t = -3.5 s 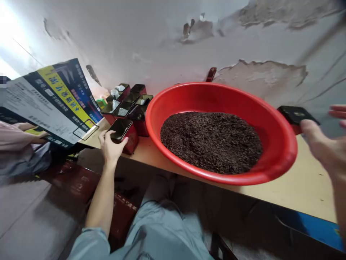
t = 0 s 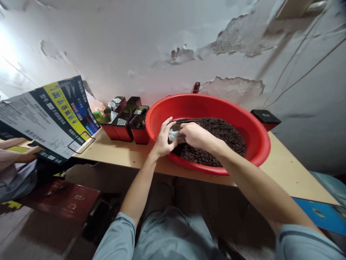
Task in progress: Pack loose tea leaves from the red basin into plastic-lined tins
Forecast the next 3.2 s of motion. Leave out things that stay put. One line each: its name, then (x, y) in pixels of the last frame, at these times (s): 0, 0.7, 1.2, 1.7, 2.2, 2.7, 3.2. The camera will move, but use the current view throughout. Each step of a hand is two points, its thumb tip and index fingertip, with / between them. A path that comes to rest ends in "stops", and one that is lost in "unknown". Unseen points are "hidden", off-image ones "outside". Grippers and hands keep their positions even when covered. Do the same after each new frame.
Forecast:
open red tin with gold interior: (177, 133) (180, 134) (184, 133) (185, 133) (184, 135) (183, 133) (182, 133)
clear plastic liner bag: (174, 134) (183, 133) (184, 133) (184, 130) (184, 132) (183, 129) (183, 129)
left hand: (177, 137)/(177, 120) (180, 138)/(176, 119) (173, 133)/(170, 125) (174, 126)/(169, 123) (166, 130)/(175, 125) (168, 133)/(169, 118) (166, 138)/(172, 118)
right hand: (185, 134)/(183, 138) (185, 133)/(191, 136) (194, 131)/(199, 139) (190, 137)/(203, 135) (194, 133)/(187, 124) (199, 131)/(189, 118) (197, 139)/(188, 118)

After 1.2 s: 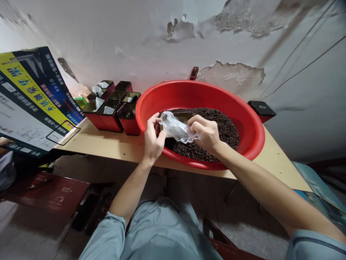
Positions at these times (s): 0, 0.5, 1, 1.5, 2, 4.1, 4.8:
open red tin with gold interior: (176, 129) (177, 128) (177, 130) (176, 128) (175, 128) (171, 122) (172, 121)
clear plastic liner bag: (177, 128) (177, 125) (177, 127) (176, 124) (175, 124) (172, 118) (173, 118)
tin lid with gold underside: (245, 172) (245, 172) hidden hidden hidden hidden (316, 148)
left hand: (165, 128)/(161, 119) (166, 120)/(160, 117) (156, 125)/(167, 119) (159, 127)/(160, 111) (156, 133)/(164, 110) (168, 132)/(162, 107) (169, 131)/(164, 108)
right hand: (188, 126)/(192, 135) (183, 133)/(196, 132) (187, 128)/(181, 118) (193, 127)/(183, 112) (190, 134)/(182, 111) unknown

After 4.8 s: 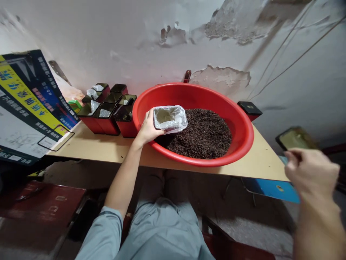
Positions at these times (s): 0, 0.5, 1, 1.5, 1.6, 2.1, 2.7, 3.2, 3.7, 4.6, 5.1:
open red tin with gold interior: (169, 122) (170, 120) (169, 123) (167, 122) (168, 119) (169, 122) (175, 119) (176, 125) (176, 125) (174, 122) (174, 113)
clear plastic liner bag: (170, 118) (171, 117) (170, 119) (169, 118) (169, 116) (170, 118) (176, 115) (176, 122) (177, 122) (175, 117) (177, 109)
tin lid with gold underside: (297, 142) (197, 124) (202, 129) stops
left hand: (166, 131)/(160, 109) (169, 131)/(161, 108) (169, 133)/(160, 108) (165, 134)/(158, 110) (166, 133)/(158, 108) (166, 135)/(160, 109) (171, 133)/(165, 106) (171, 135)/(169, 109) (170, 137)/(168, 110) (169, 135)/(163, 111) (171, 123)/(166, 100)
right hand: (279, 150)/(278, 155) (200, 124)/(199, 126) (185, 111)/(178, 109) (178, 128)/(176, 112) (181, 125)/(179, 114) (184, 126)/(182, 116) (180, 134)/(177, 108) (173, 124)/(171, 124) (184, 127)/(181, 128) (195, 116)/(194, 109) (200, 105)/(197, 98)

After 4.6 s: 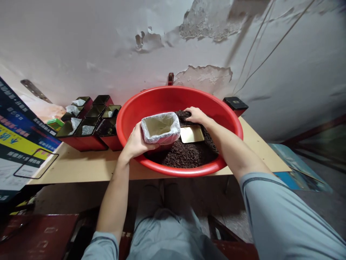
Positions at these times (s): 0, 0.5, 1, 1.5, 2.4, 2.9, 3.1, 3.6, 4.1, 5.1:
open red tin with gold interior: (160, 131) (160, 122) stops
clear plastic liner bag: (161, 127) (162, 117) stops
left hand: (157, 146)/(147, 122) (159, 133)/(149, 110) (161, 131)/(149, 110) (161, 132)/(149, 112) stops
right hand: (184, 120)/(182, 112) (186, 109)/(182, 103) (157, 115)/(153, 109) (157, 116)/(155, 116) (193, 122)/(192, 116) (175, 107)/(170, 100) (159, 114)/(153, 108) (161, 118)/(153, 118) (189, 120)/(199, 114) (182, 109)/(178, 101)

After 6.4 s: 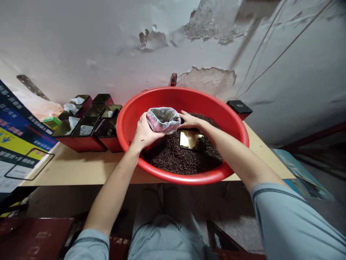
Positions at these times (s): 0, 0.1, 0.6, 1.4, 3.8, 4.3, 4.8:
right hand: (176, 127)/(174, 113) (174, 129)/(172, 116) (183, 123)/(179, 117) (160, 119)/(152, 113) unknown

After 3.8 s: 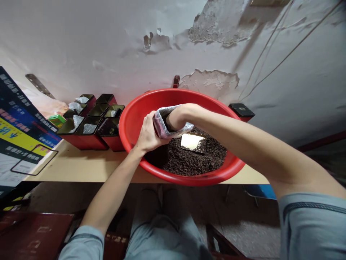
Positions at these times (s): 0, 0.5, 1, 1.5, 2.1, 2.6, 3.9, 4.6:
open red tin with gold interior: (169, 127) (164, 122) (164, 122) (163, 121) (169, 121) (166, 122) (158, 122) (163, 122)
clear plastic liner bag: (170, 123) (165, 116) (165, 117) (164, 116) (170, 116) (166, 118) (160, 118) (164, 118)
left hand: (169, 140)/(158, 112) (165, 133)/(150, 112) (166, 134)/(150, 112) (165, 133)/(150, 112) (168, 132)/(157, 110) (170, 132)/(159, 110) (159, 132)/(147, 111) (163, 133)/(151, 111)

